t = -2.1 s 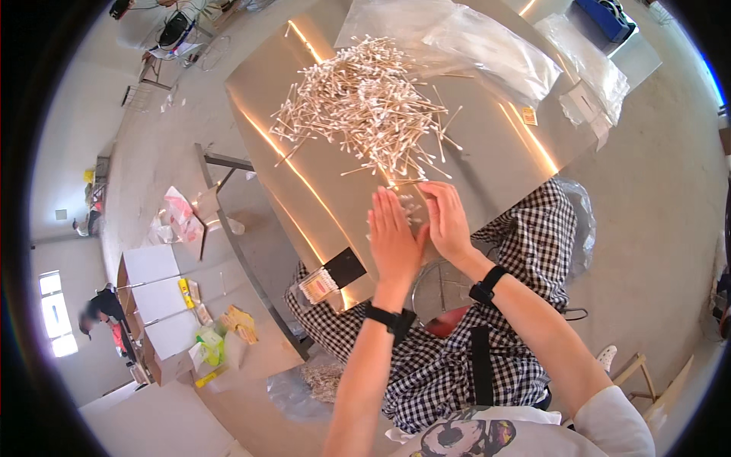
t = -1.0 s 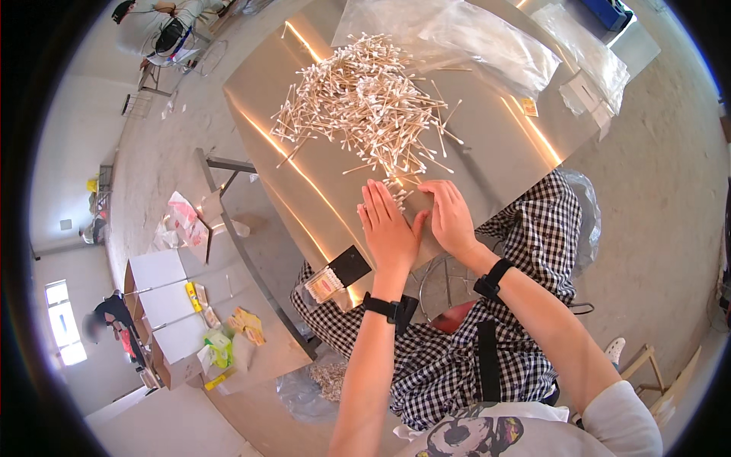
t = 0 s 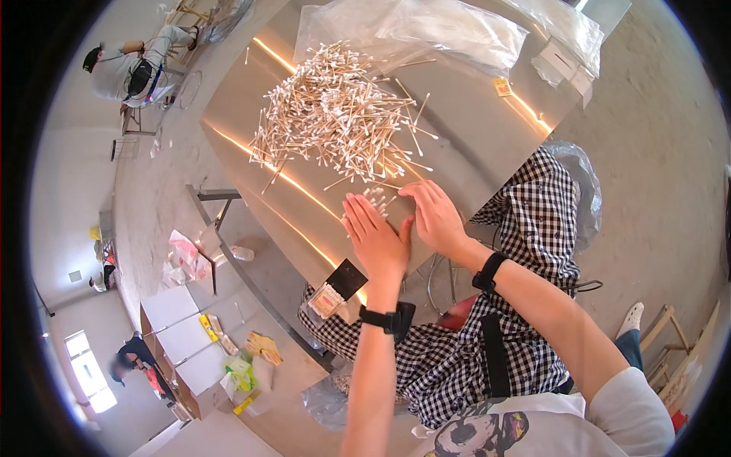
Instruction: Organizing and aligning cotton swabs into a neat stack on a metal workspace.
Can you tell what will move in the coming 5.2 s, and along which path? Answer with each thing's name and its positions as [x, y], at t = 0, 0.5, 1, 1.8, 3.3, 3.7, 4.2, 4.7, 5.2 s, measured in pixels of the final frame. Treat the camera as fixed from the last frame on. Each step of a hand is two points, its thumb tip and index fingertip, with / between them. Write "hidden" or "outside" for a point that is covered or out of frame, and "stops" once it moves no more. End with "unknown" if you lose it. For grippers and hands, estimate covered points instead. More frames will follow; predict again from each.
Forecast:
row of cotton swabs: [376, 203] [384, 220] [385, 230] [390, 221] [391, 221] [382, 232] [382, 232] [380, 237] [380, 239]
left hand: [406, 216]/[357, 195] [415, 231]/[366, 211] [397, 246]/[360, 223] [412, 234]/[368, 211] [409, 230]/[363, 207] [348, 252]/[326, 237] [326, 256]/[317, 233] [341, 264]/[329, 237] [338, 263]/[327, 233]
right hand: [417, 209]/[404, 192] [417, 207]/[404, 192] [409, 206]/[393, 180] [410, 201]/[395, 178] [391, 200]/[387, 191] [419, 186]/[414, 175] [401, 196]/[394, 177] [393, 210]/[383, 190] [391, 204]/[375, 193]

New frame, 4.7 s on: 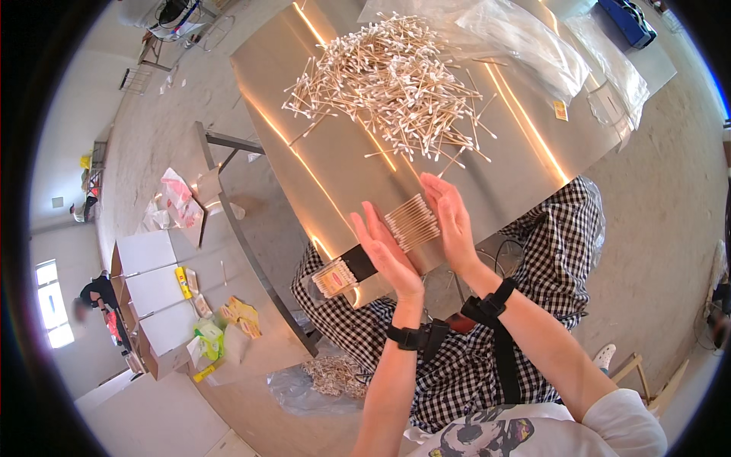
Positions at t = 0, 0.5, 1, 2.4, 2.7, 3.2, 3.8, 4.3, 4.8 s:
row of cotton swabs: [412, 223] [412, 225] [415, 227] [414, 222] [414, 222] [414, 222] [414, 222] [425, 214] [421, 217]
left hand: [369, 243]/[354, 211] [367, 241]/[353, 206] [370, 242]/[354, 206] [388, 227]/[363, 205] [385, 221]/[364, 200] [395, 221]/[373, 202] [410, 233]/[379, 207] [452, 228]/[408, 195] [446, 228]/[404, 197]
right hand: [439, 198]/[427, 176] [438, 191]/[417, 176] [446, 190]/[425, 177] [449, 303]/[446, 297] [497, 274]/[493, 265] [489, 247]/[492, 238] [464, 298]/[456, 296] [513, 421]/[467, 395] unknown

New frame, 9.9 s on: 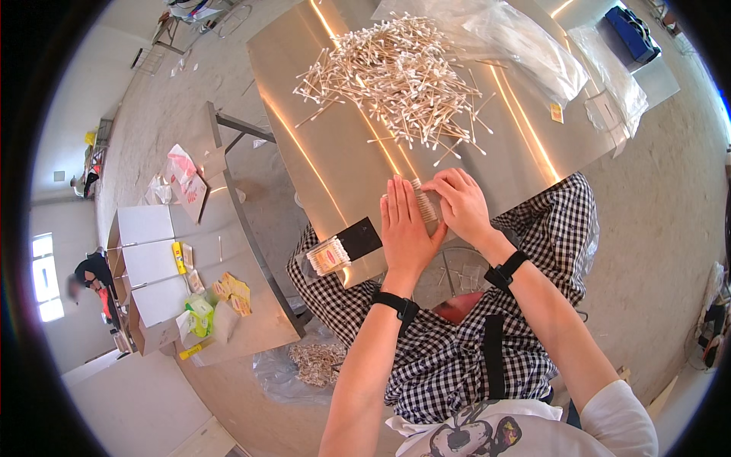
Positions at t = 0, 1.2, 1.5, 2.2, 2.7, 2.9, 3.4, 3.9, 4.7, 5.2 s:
row of cotton swabs: [421, 202] [406, 219] [404, 220] [375, 224] [377, 228] [375, 231] [365, 237] [347, 249] hidden hidden
small clear packet of cotton swabs: [328, 257] [328, 257] [328, 257] [328, 257] [328, 257] [328, 257] [342, 255] [348, 255] [341, 258] [337, 259]
left hand: [443, 218]/[403, 181] [380, 238]/[352, 214] [350, 255]/[336, 233] [351, 224]/[355, 203] [351, 227]/[352, 204] [346, 227]/[347, 204] [309, 236]/[317, 242] [317, 230]/[330, 251] [340, 278]/[322, 244] [336, 277]/[321, 246]
right hand: [441, 195]/[428, 189] [414, 185]/[403, 160] [404, 198]/[390, 169] [376, 207]/[367, 176] [378, 207]/[365, 179] [377, 209]/[361, 182] [366, 213]/[349, 185] [350, 226]/[334, 200] [366, 217]/[359, 198] [384, 209]/[380, 178]

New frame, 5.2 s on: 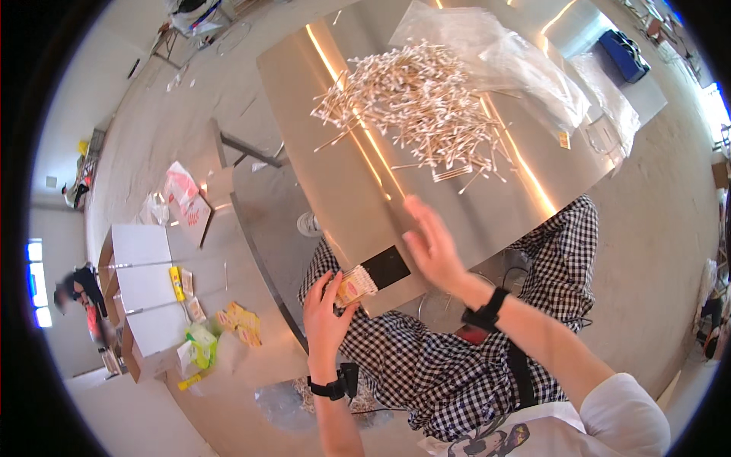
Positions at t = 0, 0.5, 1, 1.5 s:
small clear packet of cotton swabs: [354, 287] [337, 288] stops
small bunch of cotton swabs: hidden [435, 194] [438, 202] [439, 222]
left hand: [354, 306]/[339, 274] [413, 257]/[403, 227] [427, 217]/[430, 184] [437, 233]/[435, 225]
right hand: [408, 236]/[406, 205] [458, 211]/[450, 193] [456, 213]/[453, 195] [455, 226]/[449, 213]

